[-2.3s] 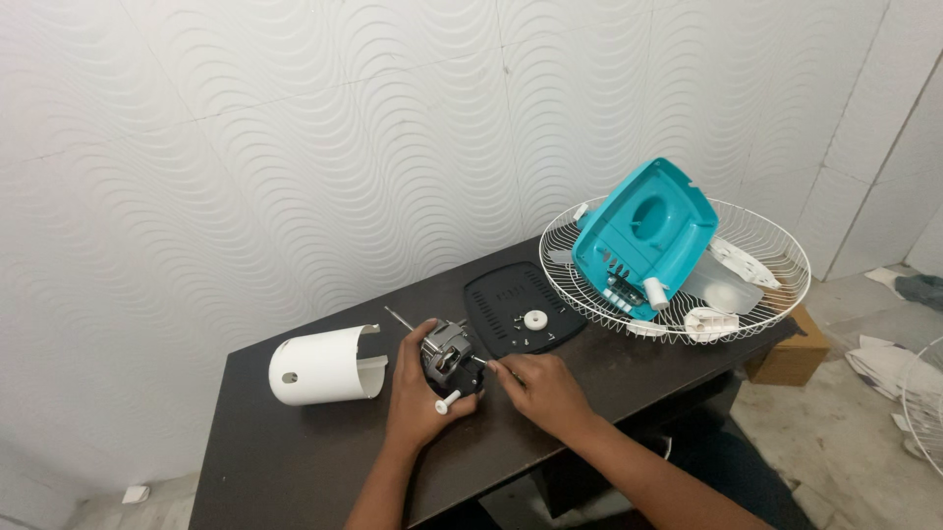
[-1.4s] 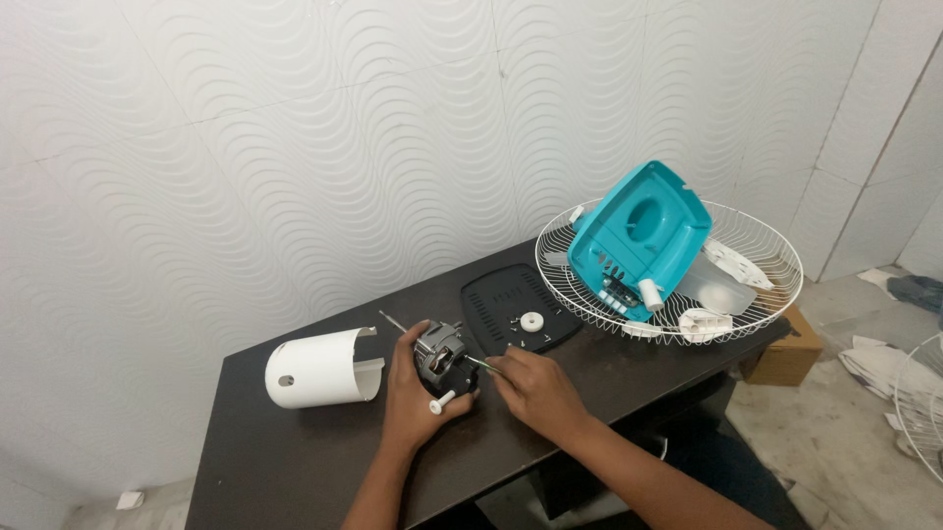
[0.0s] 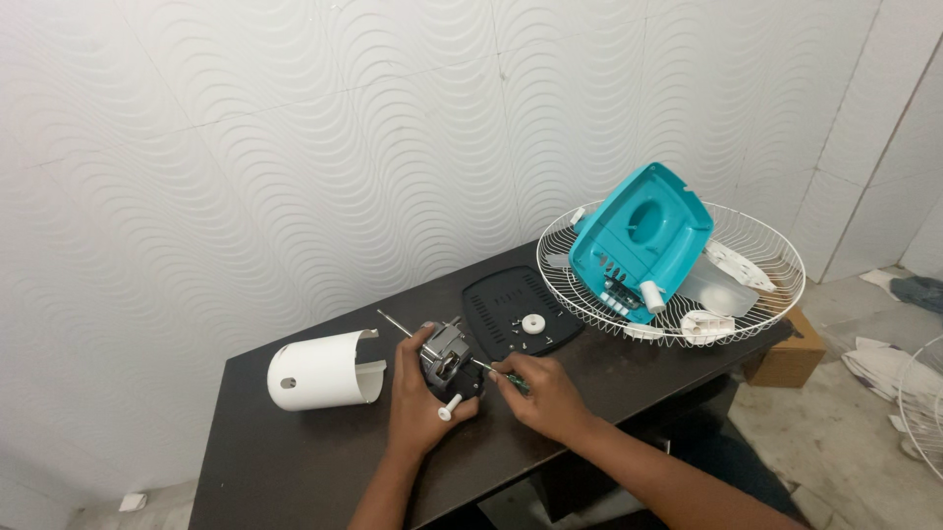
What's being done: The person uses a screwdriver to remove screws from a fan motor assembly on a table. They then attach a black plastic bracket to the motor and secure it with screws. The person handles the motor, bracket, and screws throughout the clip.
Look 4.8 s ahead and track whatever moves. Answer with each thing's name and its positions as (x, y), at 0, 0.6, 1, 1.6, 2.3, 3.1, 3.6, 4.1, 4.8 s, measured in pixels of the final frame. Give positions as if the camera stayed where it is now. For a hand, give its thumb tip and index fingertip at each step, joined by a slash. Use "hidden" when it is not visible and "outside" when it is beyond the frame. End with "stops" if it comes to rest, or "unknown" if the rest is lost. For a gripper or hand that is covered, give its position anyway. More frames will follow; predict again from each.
grey fan motor with black bracket: (446, 359) (434, 355) (419, 351) (422, 352) (421, 351) (424, 350) (435, 350) (441, 352) (444, 355)
green-handled screwdriver: (504, 375) (513, 357) (496, 388) stops
small metal screw: hidden hidden hidden hidden (501, 339) (456, 348) (463, 359) stops
left hand: (475, 396)/(429, 325) (469, 389)/(412, 323) (437, 377)/(398, 320) (446, 375)/(399, 323) (447, 372)/(402, 322) (471, 379)/(405, 319) (479, 380)/(412, 319) (478, 384)/(420, 320) (483, 386)/(425, 322)
right hand: (497, 377)/(499, 371) (505, 357)/(502, 359) (493, 398)/(497, 381) (523, 343)/(516, 328) (503, 339)/(508, 335) (463, 358)/(461, 347) (468, 362)/(468, 356) stops

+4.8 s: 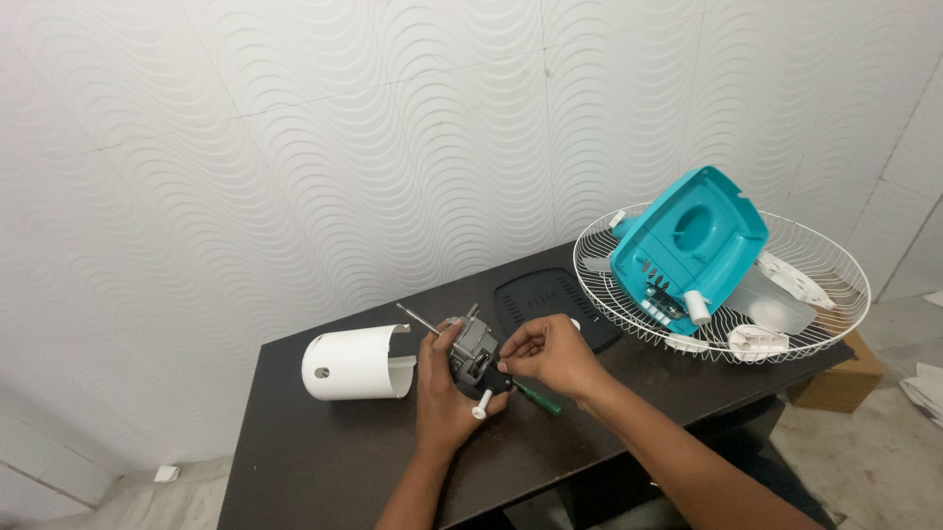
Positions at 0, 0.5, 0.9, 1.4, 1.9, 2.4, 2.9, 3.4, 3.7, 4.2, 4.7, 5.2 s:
grey fan motor with black bracket: (476, 355) (481, 356) (485, 360) (478, 358) (459, 352) (457, 351) (471, 356) stops
green-handled screwdriver: (532, 395) (532, 395) (532, 395) (532, 395) (528, 393) (545, 356) (534, 377) stops
left hand: (513, 389)/(458, 321) (513, 394)/(465, 323) (514, 405)/(475, 328) (512, 396)/(459, 325) (499, 383)/(437, 318) (496, 375)/(433, 319) (512, 394)/(458, 322) stops
right hand: (502, 368)/(503, 357) (506, 372)/(507, 361) (514, 375)/(517, 366) (506, 372)/(512, 364) (516, 357)/(515, 351) (543, 363)/(547, 357) (534, 382)/(531, 369) (534, 381)/(533, 369) (532, 381)/(531, 371) (531, 389)/(531, 372) stops

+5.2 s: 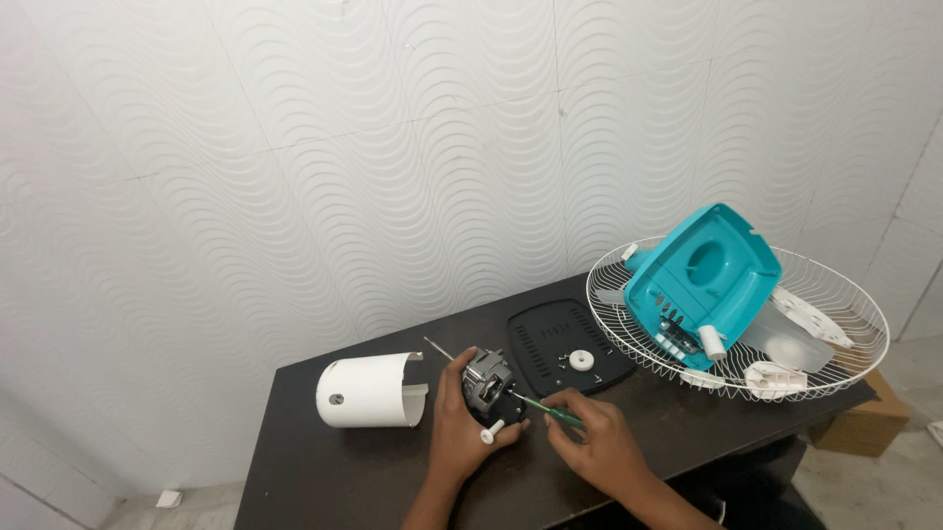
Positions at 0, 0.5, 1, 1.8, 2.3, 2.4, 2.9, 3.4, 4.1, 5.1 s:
left hand: (525, 424)/(472, 349) (524, 424)/(473, 349) (525, 424)/(472, 349) (523, 422)/(472, 348) (524, 425)/(472, 349) (521, 424)/(472, 347) (520, 423)/(473, 347) (512, 409)/(460, 343) (512, 414)/(462, 345) (521, 419)/(469, 346)
right hand: (549, 421)/(548, 406) (549, 420)/(548, 407) (550, 420)/(547, 408) (545, 416)/(550, 411) (543, 411)/(544, 405) (543, 420)/(545, 399) (543, 415)/(545, 404) (541, 399)/(534, 418) (545, 397)/(535, 418) (538, 407)/(537, 414)

